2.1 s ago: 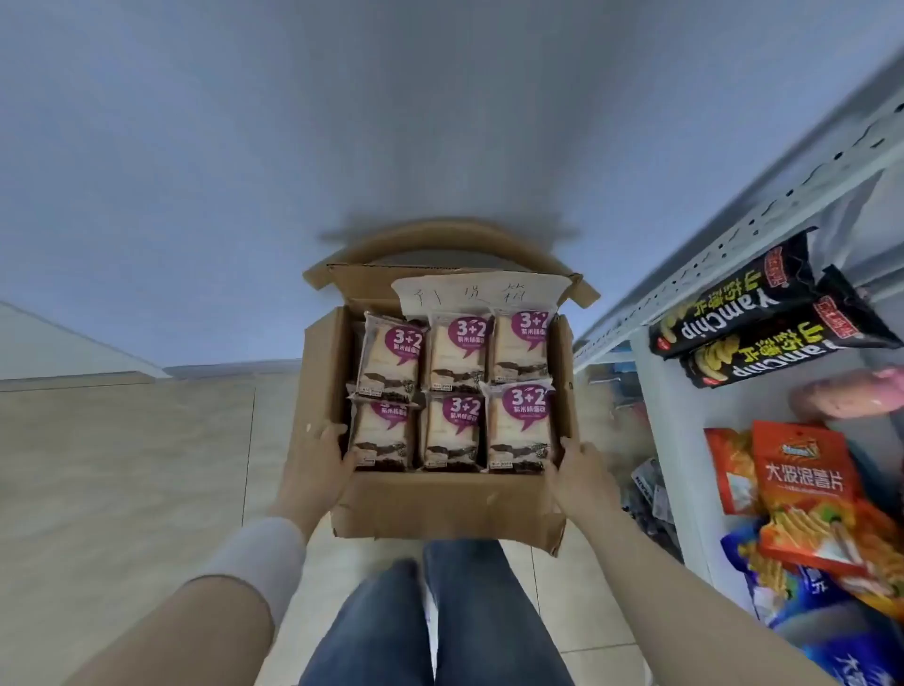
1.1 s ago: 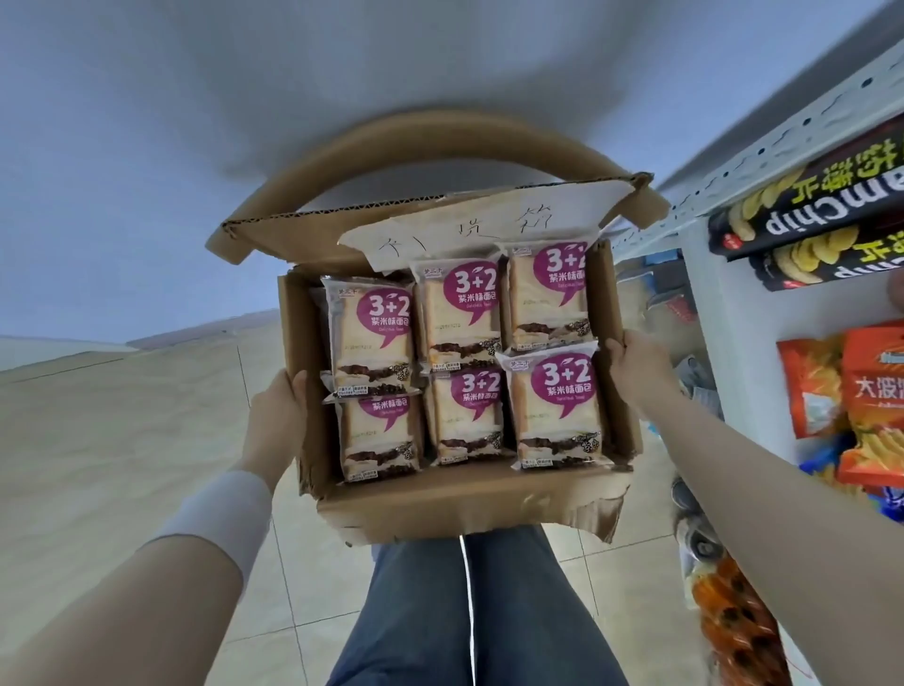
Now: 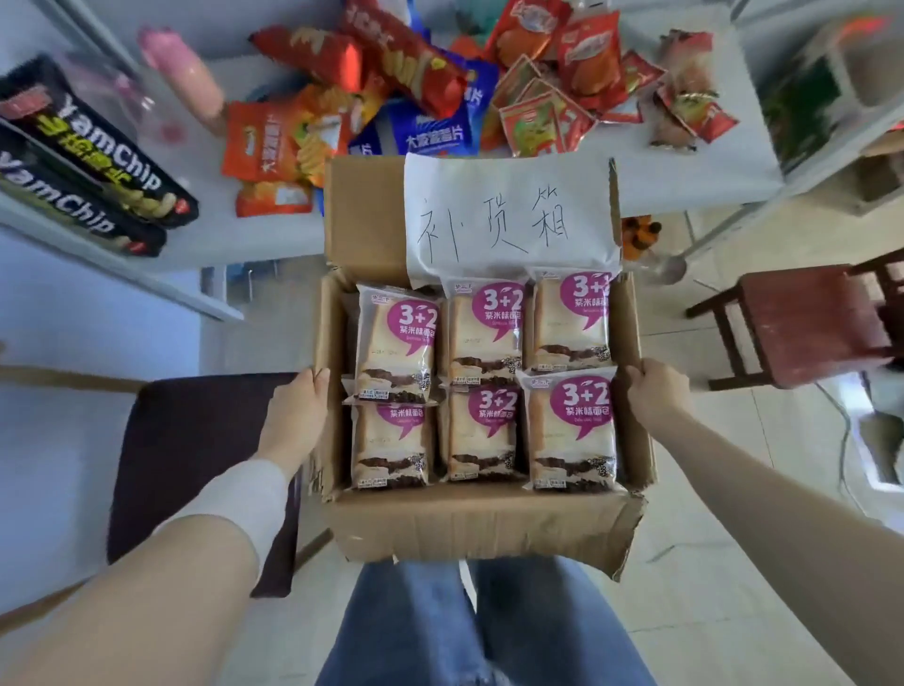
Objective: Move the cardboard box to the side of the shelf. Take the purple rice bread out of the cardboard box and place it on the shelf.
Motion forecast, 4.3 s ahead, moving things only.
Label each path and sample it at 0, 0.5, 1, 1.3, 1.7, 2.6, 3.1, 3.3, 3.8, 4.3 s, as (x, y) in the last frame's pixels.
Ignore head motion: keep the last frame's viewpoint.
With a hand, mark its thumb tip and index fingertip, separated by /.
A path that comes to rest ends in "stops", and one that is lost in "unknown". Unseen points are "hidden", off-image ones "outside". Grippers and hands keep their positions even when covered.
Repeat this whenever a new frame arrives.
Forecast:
open cardboard box with paper label: (480, 375) (796, 289) outside outside (901, 296) stops
purple rice bread packet: (395, 345) (773, 205) outside outside outside outside outside outside outside outside
purple rice bread packet: (572, 430) (874, 379) outside outside outside outside outside outside outside outside
purple rice bread packet: (484, 330) (840, 252) outside outside outside outside stops
purple rice bread packet: (571, 318) outside outside outside outside stops
purple rice bread packet: (391, 444) (680, 292) (903, 235) outside (852, 247) (842, 255) stops
purple rice bread packet: (482, 431) (755, 338) outside outside (860, 303) (856, 309) stops
left hand: (323, 366)/(320, 388) (662, 198)/(632, 217) outside/(876, 172) outside/(892, 189) (874, 206)/(849, 208) outside outside/(884, 243) outside outside outside
right hand: (636, 365)/(635, 378) outside outside outside outside outside (885, 335)/(879, 352) outside outside outside

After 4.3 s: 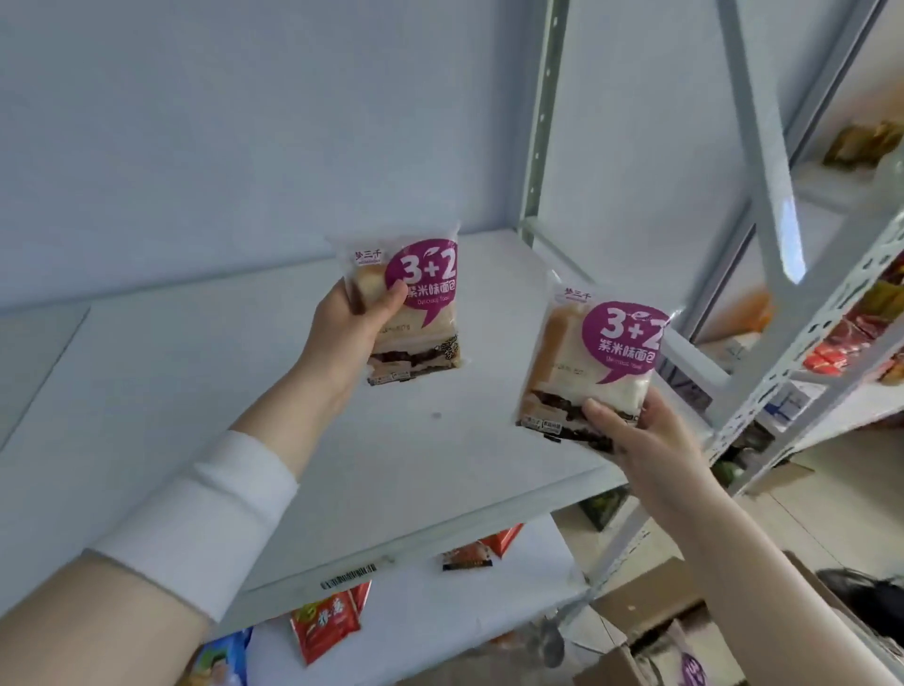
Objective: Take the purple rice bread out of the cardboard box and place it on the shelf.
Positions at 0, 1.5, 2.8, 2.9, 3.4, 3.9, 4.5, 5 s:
purple rice bread packet: (407, 307) (407, 217) (402, 194) stops
purple rice bread packet: (593, 365) (469, 208) (466, 188) stops
purple rice bread packet: outside outside outside outside outside outside outside (746, 630)
left hand: (404, 280)/(401, 272) (409, 200)/(383, 201) (683, 573)/(632, 503) outside/(739, 614) outside outside/(776, 677) outside/(791, 676) (790, 623)/(745, 579)
right hand: (583, 409)/(587, 381) (465, 228)/(479, 212) (816, 647)/(811, 594) outside outside outside outside outside

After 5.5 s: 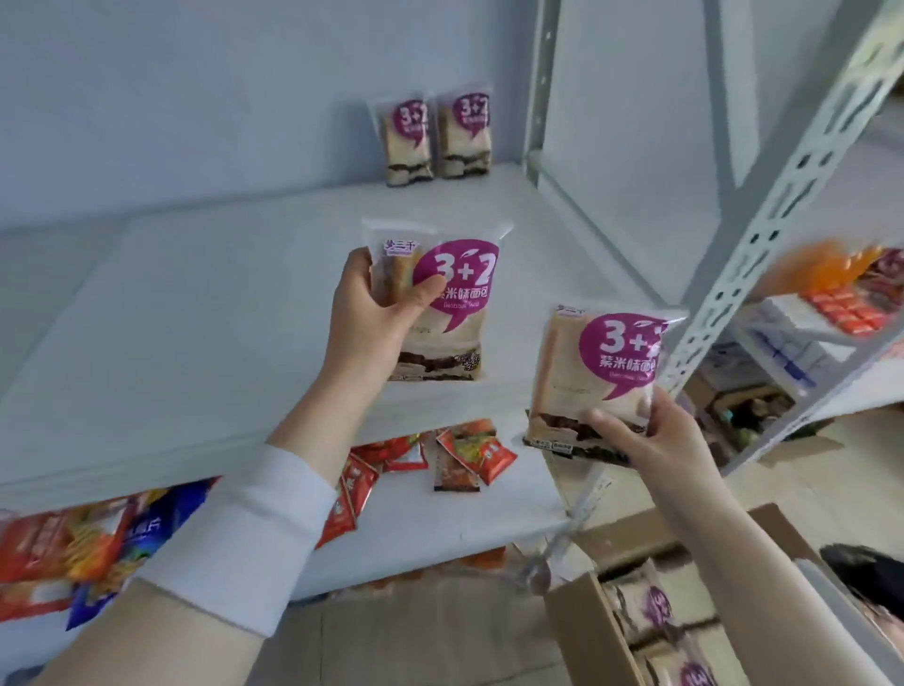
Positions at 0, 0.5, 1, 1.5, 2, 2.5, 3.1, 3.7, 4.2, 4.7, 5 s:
purple rice bread packet: (436, 301) (404, 213) (412, 168) (410, 175) (412, 148) stops
purple rice bread packet: (600, 382) (514, 218) (492, 163) (484, 165) (479, 143) stops
purple rice bread packet: (640, 601) (640, 601) (640, 601) (640, 601) (640, 601) (640, 601) (640, 601) (640, 601) (642, 603) (643, 605) (670, 599)
purple rice bread packet: (681, 665) (681, 665) (681, 665) (681, 665) (681, 665) (681, 665) (681, 665) (681, 665) (680, 667) (674, 664) outside
left hand: (445, 269)/(408, 264) (402, 170)/(379, 172) (412, 133)/(391, 128) (415, 139)/(379, 131) (411, 177)/(390, 146) (425, 341)/(410, 327) outside/(659, 685) outside/(675, 664) (651, 603)/(632, 561) (664, 604)/(637, 576) (683, 598)/(660, 575)
right hand: (589, 416)/(593, 390) (495, 224)/(508, 216) (475, 166)/(487, 158) (471, 169)/(491, 156) (474, 190)/(495, 150) (524, 348)/(546, 321) outside outside (650, 665)/outside (649, 655)/(667, 682) outside

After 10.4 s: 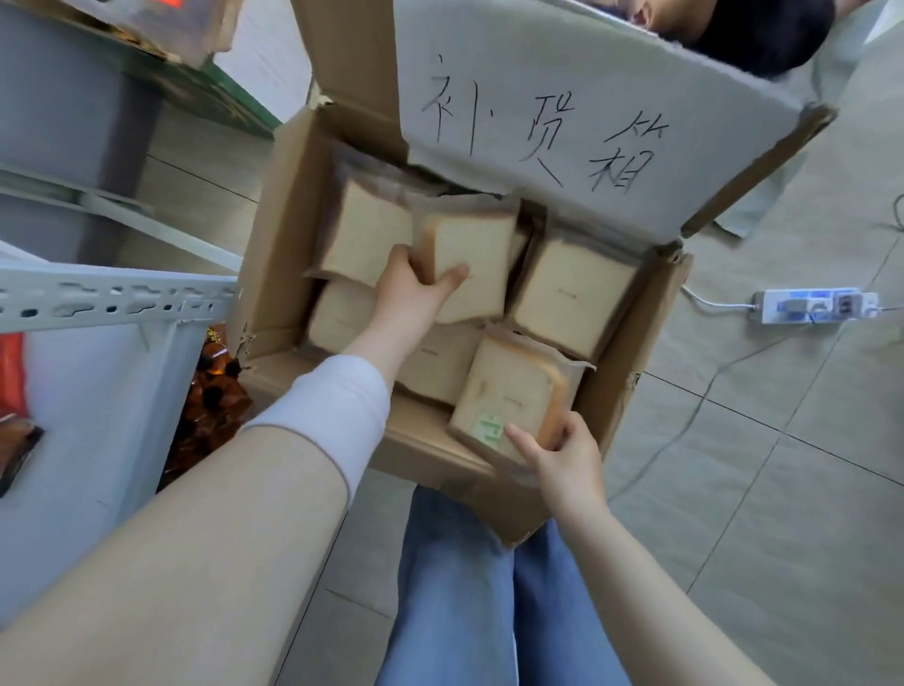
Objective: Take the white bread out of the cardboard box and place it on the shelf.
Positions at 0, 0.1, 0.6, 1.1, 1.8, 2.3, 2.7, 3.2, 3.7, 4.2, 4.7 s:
white bread slice in clear wrapper: (466, 260) (432, 265) hidden hidden hidden hidden hidden hidden hidden hidden hidden
wrapped white bread with green sachet: (511, 400) (523, 405) outside hidden hidden hidden hidden hidden hidden hidden hidden
left hand: (465, 263)/(432, 263) (432, 266)/(396, 261) unknown
right hand: (505, 420)/(531, 422) (518, 432)/(543, 431) outside unknown

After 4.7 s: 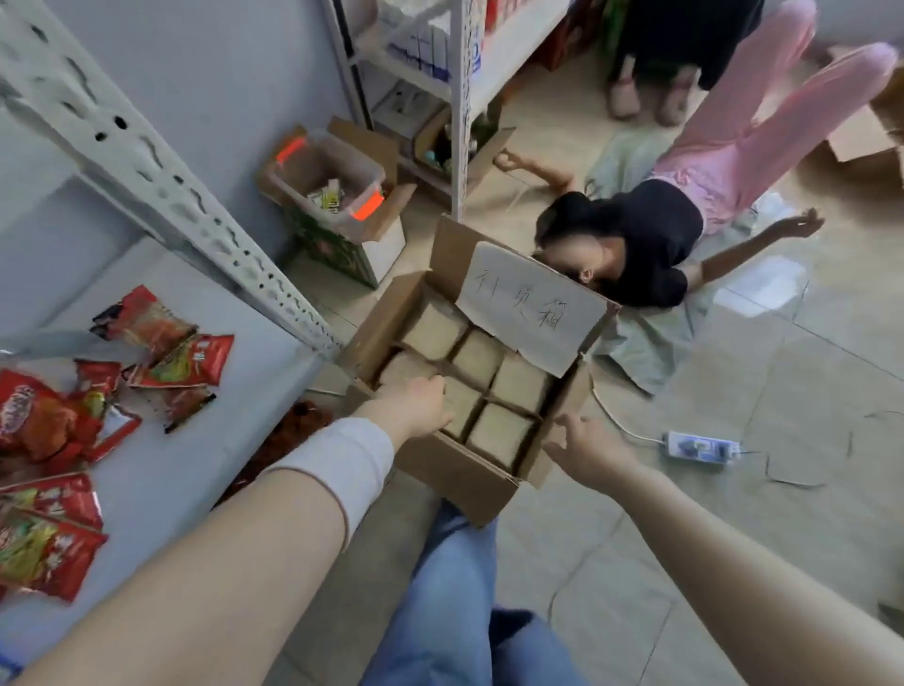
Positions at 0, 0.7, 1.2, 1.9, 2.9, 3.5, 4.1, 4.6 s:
white bread slice in clear wrapper: (434, 330) (440, 333) (431, 336) outside outside outside outside outside
white bread slice in clear wrapper: (520, 382) (518, 380) (497, 401) (257, 468) outside outside outside outside
left hand: (453, 414)/(437, 389) (440, 337)/(408, 311) (433, 337)/(414, 328) outside unknown
right hand: (544, 442)/(558, 425) (510, 390)/(554, 392) (496, 403)/(504, 416) (273, 513)/(299, 465) outside outside outside outside

